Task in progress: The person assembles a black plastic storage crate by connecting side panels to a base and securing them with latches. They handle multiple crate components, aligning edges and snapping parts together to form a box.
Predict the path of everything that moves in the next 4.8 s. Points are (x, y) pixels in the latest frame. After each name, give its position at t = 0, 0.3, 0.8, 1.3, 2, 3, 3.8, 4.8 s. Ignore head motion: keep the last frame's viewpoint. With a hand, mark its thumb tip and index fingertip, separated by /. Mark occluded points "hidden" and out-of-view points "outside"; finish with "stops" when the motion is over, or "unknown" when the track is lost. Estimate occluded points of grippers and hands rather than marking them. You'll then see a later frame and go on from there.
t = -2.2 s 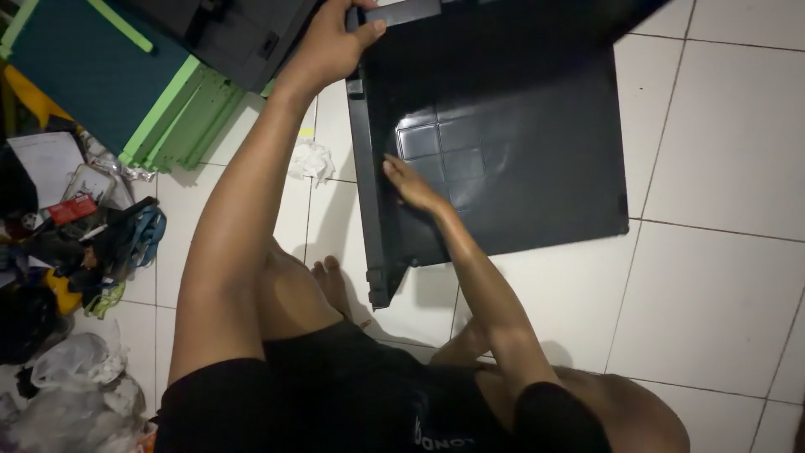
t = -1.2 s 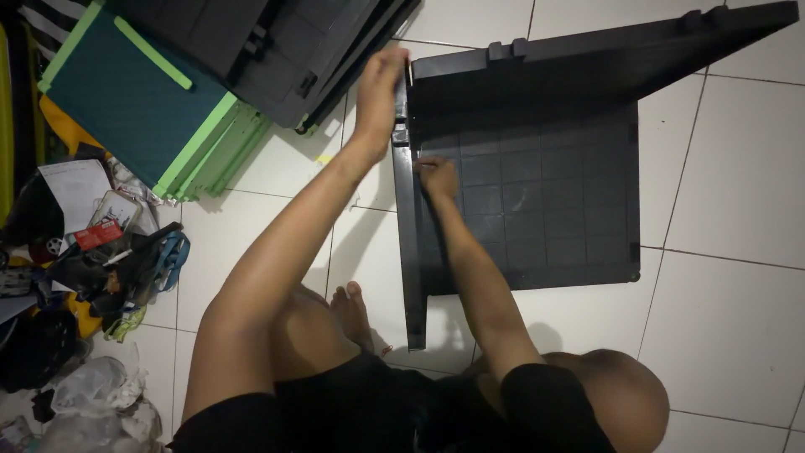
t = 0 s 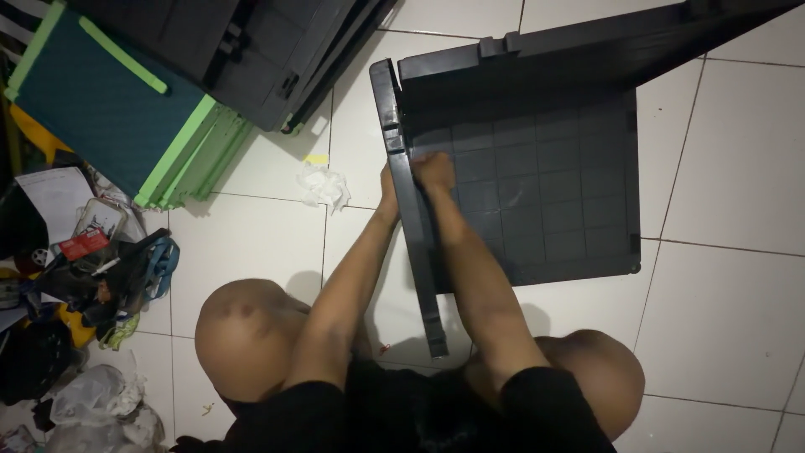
black plastic crate side panel: (409, 208) (403, 207) (404, 204) (409, 206) (399, 202) (384, 202) (407, 195) (420, 197)
left hand: (403, 157)/(411, 157) (402, 159)/(407, 160) (401, 151)/(410, 153) (399, 151)/(412, 151) (399, 159)/(409, 159) (351, 47)/(357, 29) (432, 64)/(422, 40) (449, 46)/(424, 24)
right hand: (413, 160)/(418, 161) (408, 161)/(410, 157) (413, 162)/(409, 156) (415, 158)/(410, 156) (407, 159)/(410, 157) (405, 157)/(414, 164) (419, 158)/(418, 160) (431, 165)/(426, 160)

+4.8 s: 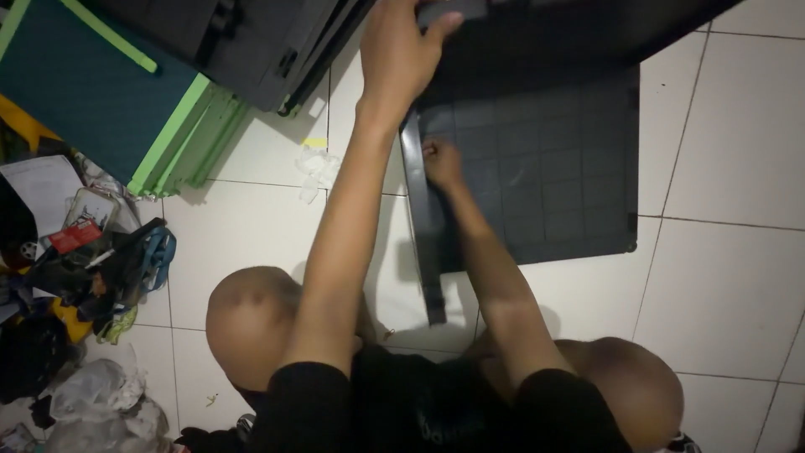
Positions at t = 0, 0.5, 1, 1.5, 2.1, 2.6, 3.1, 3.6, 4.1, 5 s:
black plastic crate base with back wall: (535, 126) (540, 117) (538, 117) (535, 116) (550, 106) (553, 100) (550, 100) (545, 95) (546, 86) (533, 90)
black plastic crate side panel: (421, 182) (417, 174) (409, 120) (402, 133) (443, 123) (439, 105) (436, 117) (432, 125) (426, 84) (404, 81)
left hand: (453, 20)/outside (451, 116)/(444, 51) (433, 136)/(457, 78) (362, 62)/(344, 45) (410, 200)/(412, 169) (416, 184)/(418, 181) (412, 186)/(412, 188) (412, 190)/(415, 189) (404, 155)/(401, 147) (404, 209)/(384, 159)
right hand: (430, 151)/(425, 145) (449, 168)/(447, 161) (465, 167)/(463, 158) (440, 179)/(436, 177) (423, 183)/(421, 180) (433, 188)/(433, 195) (433, 183)/(440, 189) (441, 170)/(443, 175) (437, 166)/(433, 166) (401, 189)/(397, 177)

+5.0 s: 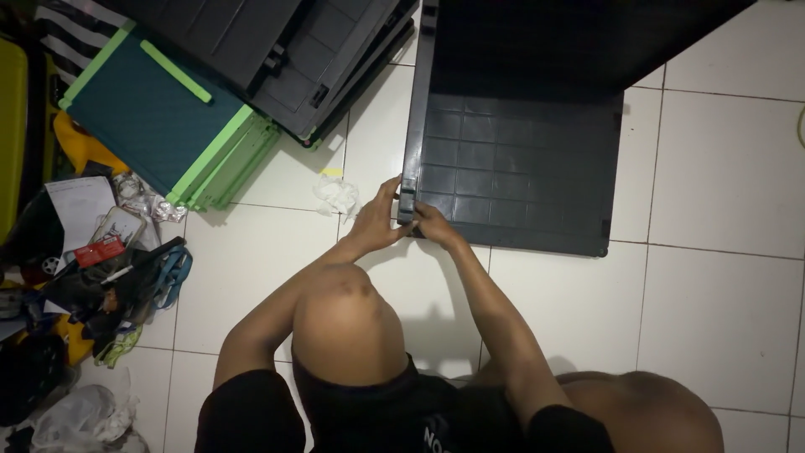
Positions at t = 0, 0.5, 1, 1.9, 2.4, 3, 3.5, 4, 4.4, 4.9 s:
black plastic crate base with back wall: (526, 126) (509, 122) stops
black plastic crate side panel: (418, 113) (383, 105) stops
black plastic crate side panel: (208, 31) (208, 31) (208, 31) (238, 28) (245, 18) (234, 15) (478, 99) (655, 115) (782, 128) (679, 111)
left hand: (413, 224)/(398, 178) (359, 195)/(352, 162) (258, 64)/(231, 76) (246, 74)/(238, 82) (272, 57)/(222, 71) (269, 103)/(236, 87) (322, 191)/(323, 193) (390, 110)/(414, 77) (539, 38)/outside (456, 81)/(436, 51)
right hand: (409, 212)/(405, 203) (486, 186)/(484, 179) (491, 199)/(499, 185) (427, 195)/(427, 187) (444, 195)/(441, 186) (434, 182)/(432, 173) (636, 118)/(573, 69) (697, 178)/(672, 147) (761, 208)/(765, 160) (759, 197)/(737, 161)

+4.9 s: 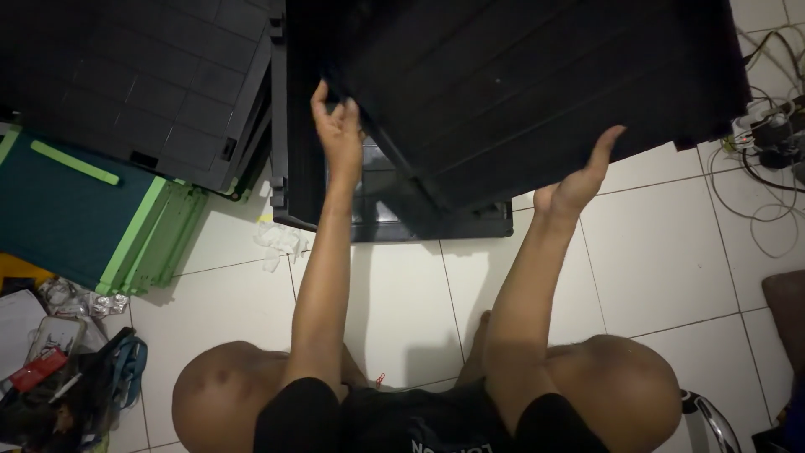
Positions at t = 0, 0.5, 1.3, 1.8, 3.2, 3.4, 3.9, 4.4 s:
black plastic crate base with back wall: (390, 201) (390, 201) (390, 201) (390, 201) (408, 120) (410, 117) (400, 132) (394, 142)
black plastic crate side panel: (296, 126) (296, 126) (296, 126) (296, 126) (304, 120) (297, 124) (272, 124) (267, 127)
black plastic crate side panel: (528, 82) (513, 98) (467, 154) (523, 162) (594, 158) (603, 168) (558, 181) (541, 188)
left hand: (352, 104)/(328, 83) (351, 84)/(347, 61) (431, 111)/(426, 88) (441, 128)/(444, 107) (457, 235)/(454, 223) (444, 251)/(456, 226) (403, 255)/(415, 239) (456, 260)/(464, 239)
right hand: (618, 133)/(599, 109) (581, 139)/(582, 119) (530, 137)/(535, 136) (547, 134)/(539, 118) (666, 138)/(678, 141) (699, 117)/(700, 118) (613, 123)/(626, 125) (588, 144)/(597, 152)

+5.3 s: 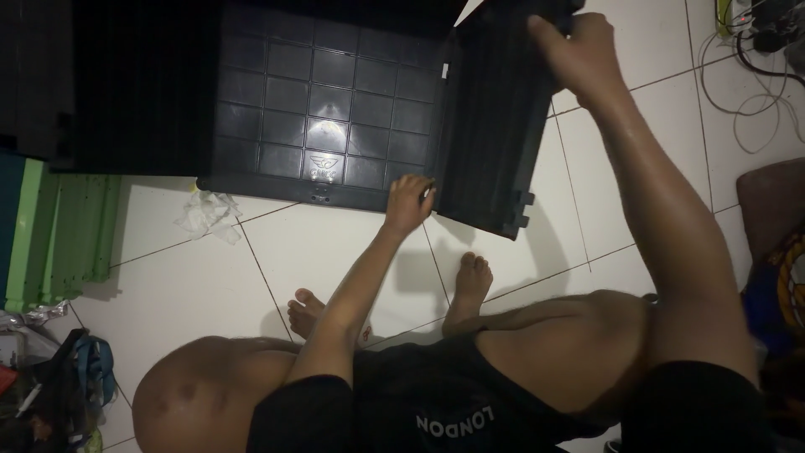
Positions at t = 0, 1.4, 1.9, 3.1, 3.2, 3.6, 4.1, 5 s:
black plastic crate base with back wall: (330, 78) (338, 59) (339, 57) (338, 74) (336, 82) (343, 95) (332, 97) (339, 78)
black plastic crate side panel: (497, 113) (485, 96) (475, 94) (469, 125) (476, 141) (474, 164) (468, 191) (464, 156)
left hand: (431, 191)/(432, 181) (428, 181)/(423, 177) (430, 182)/(423, 181) (420, 203)/(410, 196) (409, 201)/(408, 201) (418, 128)/(416, 125) (457, 105)/(404, 88) (437, 84)/(406, 63)
right hand: (536, 23)/(553, 42) (462, 173)/(435, 183) (466, 187)/(440, 195) (464, 179)/(441, 183) (463, 175)/(442, 180) (459, 134)/(438, 139) (463, 102)/(443, 109) (461, 103)/(444, 106)

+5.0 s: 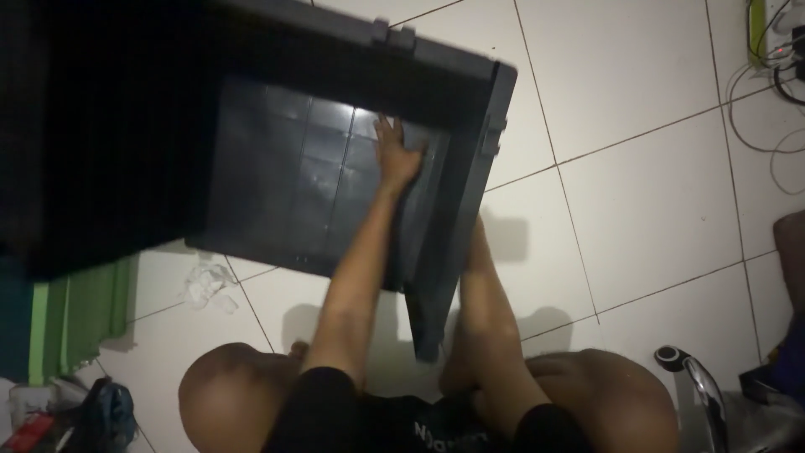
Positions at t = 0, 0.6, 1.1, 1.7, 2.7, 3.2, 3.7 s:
black plastic crate base with back wall: (330, 136) (333, 117) (304, 110) (320, 114) (323, 87) (328, 114) (316, 118)
black plastic crate side panel: (126, 145) (126, 145) (126, 145) (124, 114) (128, 86) (132, 138) (163, 137)
black plastic crate side panel: (459, 208) (479, 147) (482, 138) (492, 119) (495, 99) (529, 96) (521, 90)
left hand: (427, 139)/(397, 116) (407, 215)/(385, 181) (327, 199)/(324, 165) (220, 224)/(171, 165) (188, 207)/(186, 167) (183, 240)/(135, 211) (237, 245)/(186, 202)
right hand: (453, 157)/(438, 156) (472, 180)/(459, 174) (522, 160)/(552, 126) (435, 212)/(481, 172) (442, 208)/(472, 167) (493, 200)/(533, 158) (419, 186)/(449, 141)

